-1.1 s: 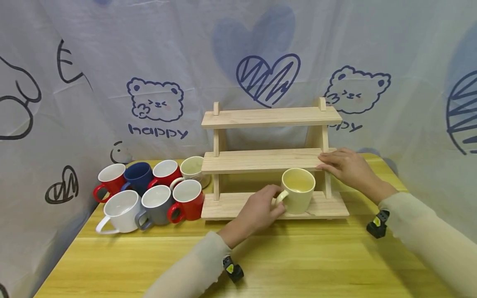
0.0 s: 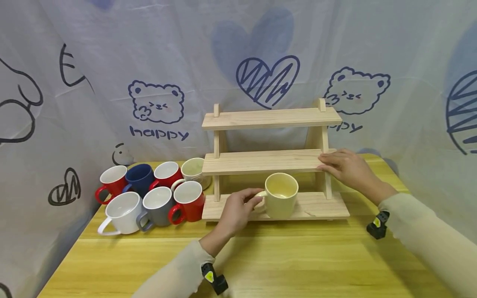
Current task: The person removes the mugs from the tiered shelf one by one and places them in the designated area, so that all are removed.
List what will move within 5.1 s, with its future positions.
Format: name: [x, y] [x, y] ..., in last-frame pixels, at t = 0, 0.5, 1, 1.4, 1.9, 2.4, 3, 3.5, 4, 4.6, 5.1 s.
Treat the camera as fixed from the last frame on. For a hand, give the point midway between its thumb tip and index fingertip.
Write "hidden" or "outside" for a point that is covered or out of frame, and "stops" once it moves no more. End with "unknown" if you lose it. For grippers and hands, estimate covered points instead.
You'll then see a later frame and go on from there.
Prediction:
pale yellow mug: [281, 195] [261, 191] [235, 185] [215, 184] [181, 177] [130, 175] [88, 183] [82, 194] [85, 203] [93, 210] [93, 210]
left hand: [260, 192] [241, 189] [215, 184] [195, 184] [161, 180] [111, 181] [73, 189] [67, 200] [74, 206] [85, 215] [86, 215]

